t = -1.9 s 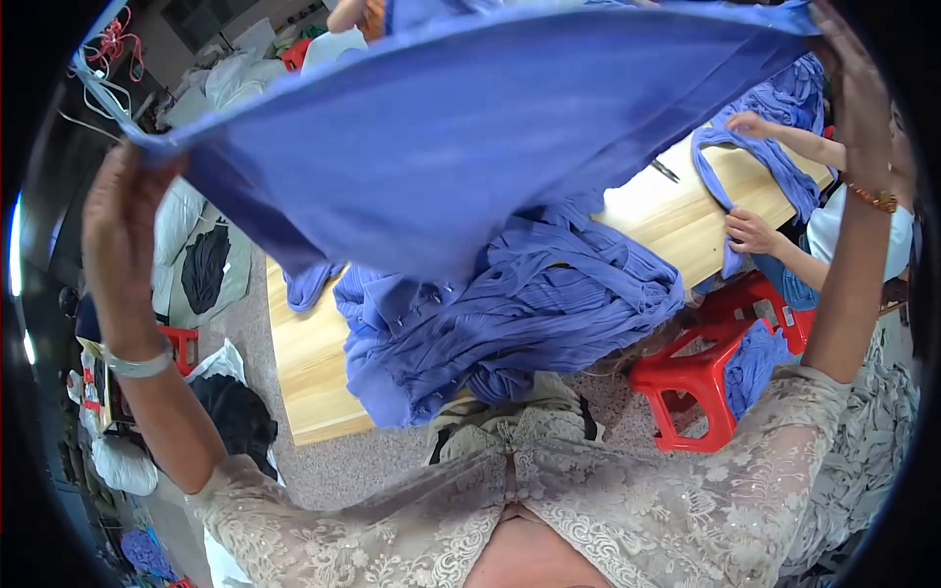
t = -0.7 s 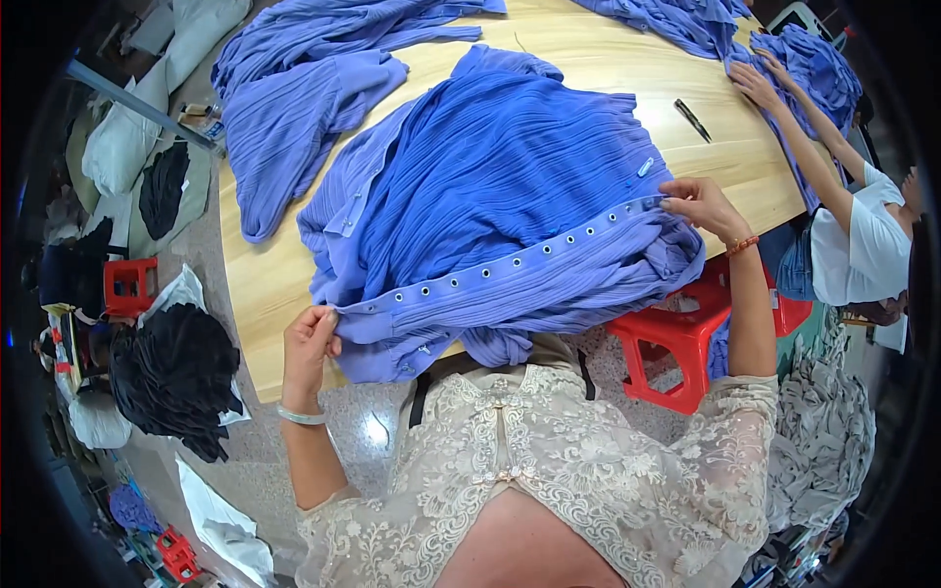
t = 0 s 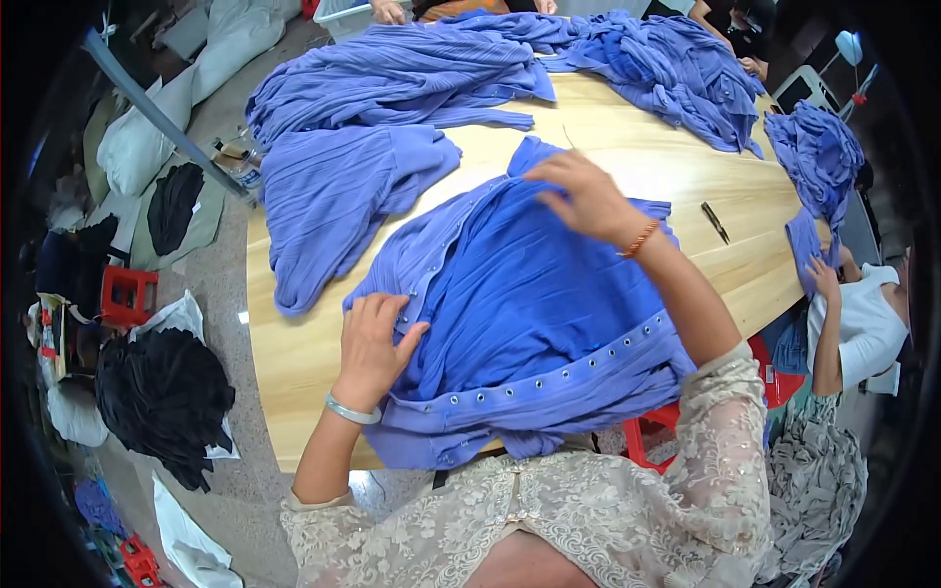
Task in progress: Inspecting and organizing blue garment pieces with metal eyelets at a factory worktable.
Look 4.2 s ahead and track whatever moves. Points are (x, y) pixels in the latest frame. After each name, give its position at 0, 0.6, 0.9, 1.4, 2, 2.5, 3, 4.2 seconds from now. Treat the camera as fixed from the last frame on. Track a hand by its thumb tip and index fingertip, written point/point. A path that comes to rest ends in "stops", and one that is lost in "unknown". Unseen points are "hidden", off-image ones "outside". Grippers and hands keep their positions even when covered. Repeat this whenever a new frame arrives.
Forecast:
blue ribbed garment with eyelets and hooks: (515, 316) (508, 320) (533, 286) (555, 296) (557, 273) (568, 301) (562, 318) (493, 325)
left hand: (417, 328)/(404, 301) (325, 340)/(325, 328) (317, 336)/(321, 322) (314, 390)/(318, 378) (267, 338)/(266, 318) (325, 368)/(331, 354) (371, 403)/(363, 380) (407, 406)/(402, 404)
right hand: (547, 198)/(532, 181) (478, 218)/(456, 202) (605, 158)/(597, 143) (696, 227)/(687, 197) (702, 121)/(698, 115) (712, 223)/(700, 214) (688, 299)/(695, 293) (489, 391)/(472, 372)

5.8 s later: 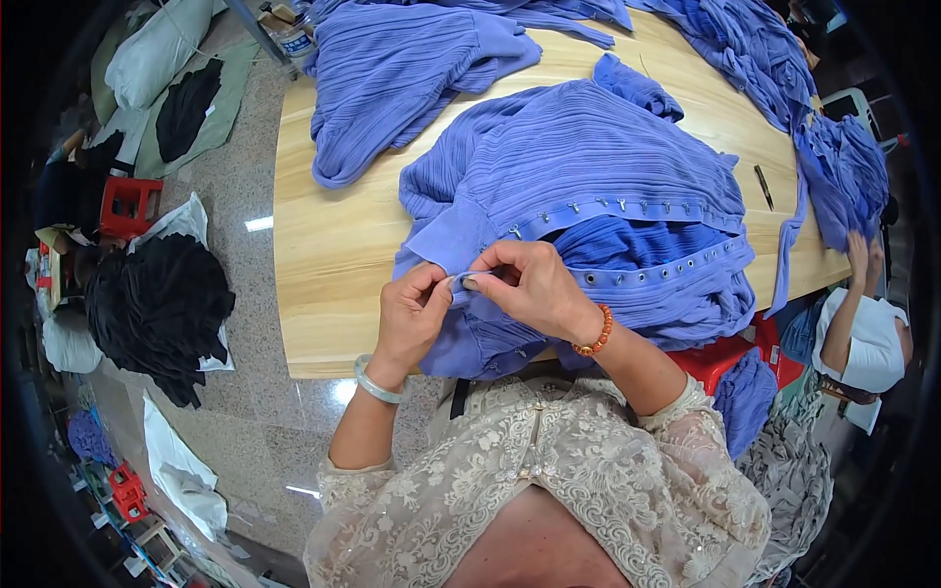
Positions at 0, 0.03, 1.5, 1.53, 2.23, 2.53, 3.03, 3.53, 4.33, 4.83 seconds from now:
blue ribbed garment with eyelets and hooks: (566, 220) (566, 220) (575, 222) (576, 222) (579, 222) (584, 220) (579, 221) (574, 224) (585, 221) (584, 224)
left hand: (451, 283)/(448, 289) (451, 282)/(449, 289) (475, 267)/(466, 283) (476, 267)/(465, 284) (461, 262)/(469, 238) (466, 246)/(474, 229) (490, 250)/(486, 228) (486, 256)/(483, 227) (493, 273)/(486, 226) (484, 268)/(476, 227)
right hand: (474, 278)/(480, 274) (474, 279)/(481, 275) (502, 272)/(505, 263) (502, 271)/(506, 263) (535, 276)/(539, 269) (520, 253)/(525, 245) (516, 254)/(521, 251) (509, 261)/(520, 266) (535, 244)/(540, 241) (531, 249)/(542, 245)

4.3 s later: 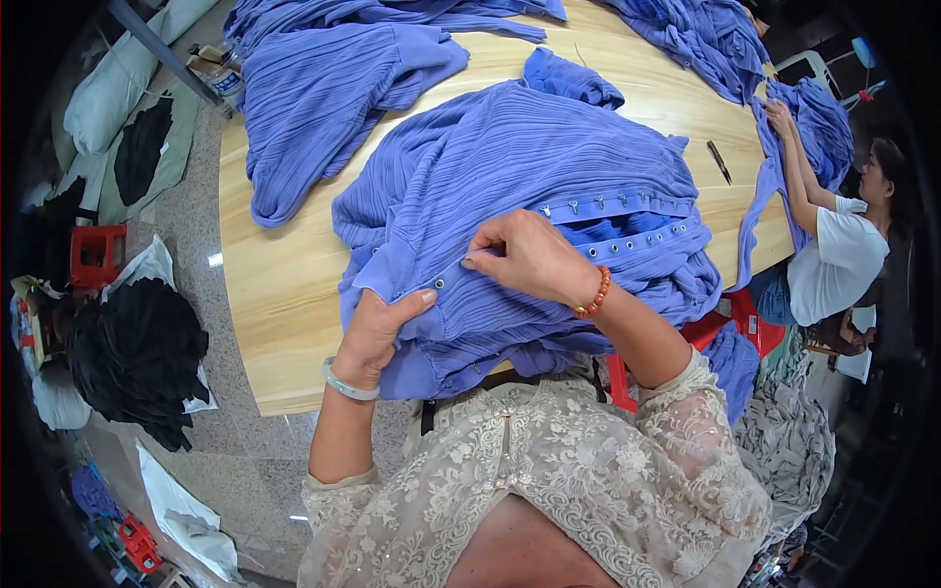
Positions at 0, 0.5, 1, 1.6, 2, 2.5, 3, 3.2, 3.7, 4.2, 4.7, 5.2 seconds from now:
left hand: (433, 294)/(422, 246) (423, 290)/(414, 248) (415, 296)/(407, 254) stops
right hand: (471, 259)/(478, 254) (471, 263)/(483, 257) (504, 267)/(508, 261) (483, 241)/(494, 238) (482, 247)/(495, 247) (484, 245)/(499, 246) (485, 241)/(493, 243) (483, 237)/(493, 237) (497, 251)/(503, 251) (501, 260)/(496, 253) (498, 284)/(505, 269) (505, 324)/(498, 315)

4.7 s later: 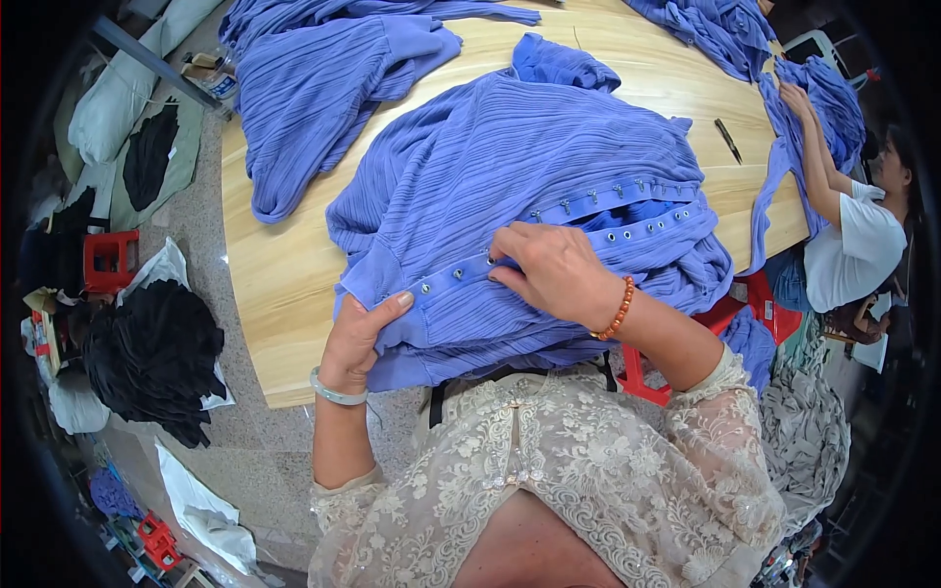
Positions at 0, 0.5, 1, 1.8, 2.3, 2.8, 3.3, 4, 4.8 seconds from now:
blue ribbed garment with eyelets and hooks: (518, 223) (521, 224) (538, 227) (538, 218) (533, 218) (526, 221) (529, 222) (552, 221) (547, 221)
left hand: (410, 294)/(401, 250) (388, 306)/(386, 289) (474, 244)/(473, 219) (493, 227)/(487, 218) (498, 240)/(491, 229) (500, 236)/(496, 231) (497, 235)/(494, 232) (523, 220)/(516, 210) (519, 219)/(513, 221)
right hand: (498, 273)/(504, 257) (505, 314)/(498, 305) (530, 261)/(538, 246) (527, 255)/(535, 248) (526, 256)/(532, 247) (523, 243)/(529, 237) (538, 250)/(546, 243) (552, 237)/(559, 231) (560, 240)/(568, 233)

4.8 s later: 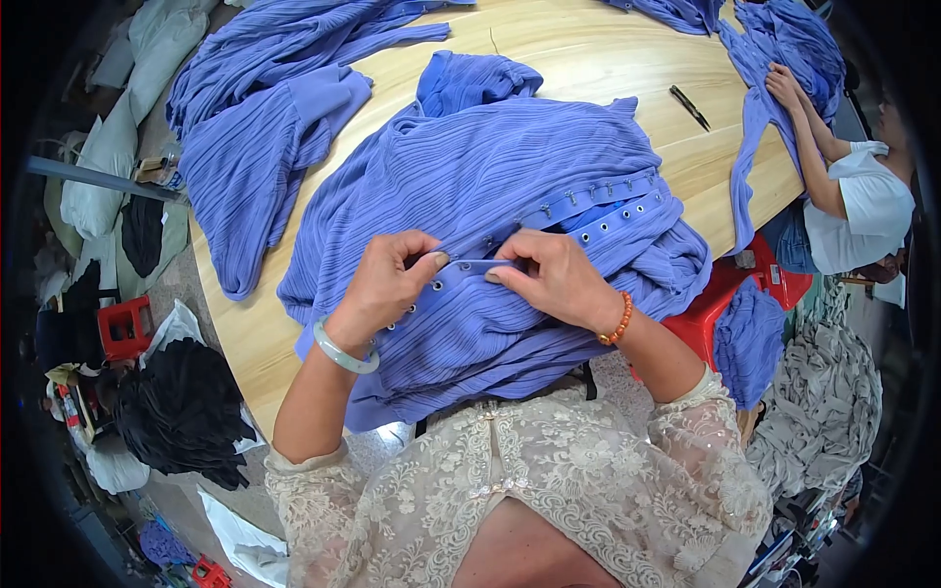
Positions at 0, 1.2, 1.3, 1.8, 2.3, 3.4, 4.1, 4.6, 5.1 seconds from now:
blue ribbed garment with eyelets and hooks: (478, 254) (481, 251) (482, 252) (490, 246) (496, 238) (496, 241) (507, 234) stops
left hand: (447, 260)/(444, 261) (475, 246)/(472, 245) (476, 247)/(473, 246) (494, 228)/(481, 208) (500, 231)/(499, 222) (497, 231)/(497, 229) (527, 222)/(526, 214) stops
right hand: (494, 272)/(505, 261) (497, 257)/(506, 252) (497, 256)/(506, 253) (534, 261)/(537, 252) (527, 247)/(533, 241) (542, 253)/(552, 244) (551, 233)/(558, 225) (547, 231)/(555, 225) (555, 237)/(564, 232)

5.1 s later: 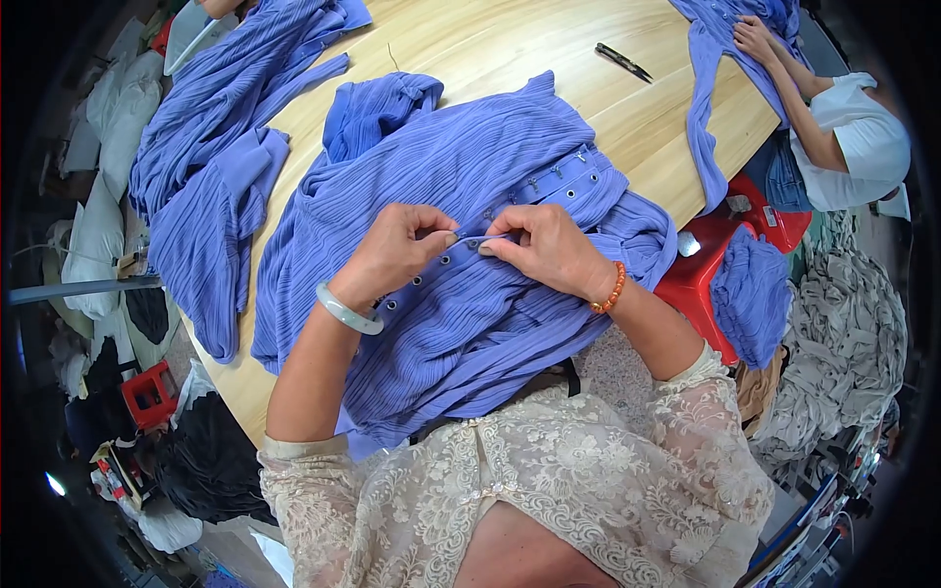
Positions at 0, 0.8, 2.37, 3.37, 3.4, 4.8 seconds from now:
blue ribbed garment with eyelets and hooks: (438, 262) (445, 251) (462, 238) stops
left hand: (450, 241)/(454, 239) (481, 222)/(476, 215) (502, 197)/(498, 198) (503, 197)/(496, 196) (504, 197)/(499, 193) (528, 188)/(521, 183)
right hand: (486, 249)/(498, 240) (504, 230)/(509, 220) (523, 217)/(527, 210) (534, 221)/(540, 217) (539, 221)/(545, 215) (549, 207)/(555, 200)

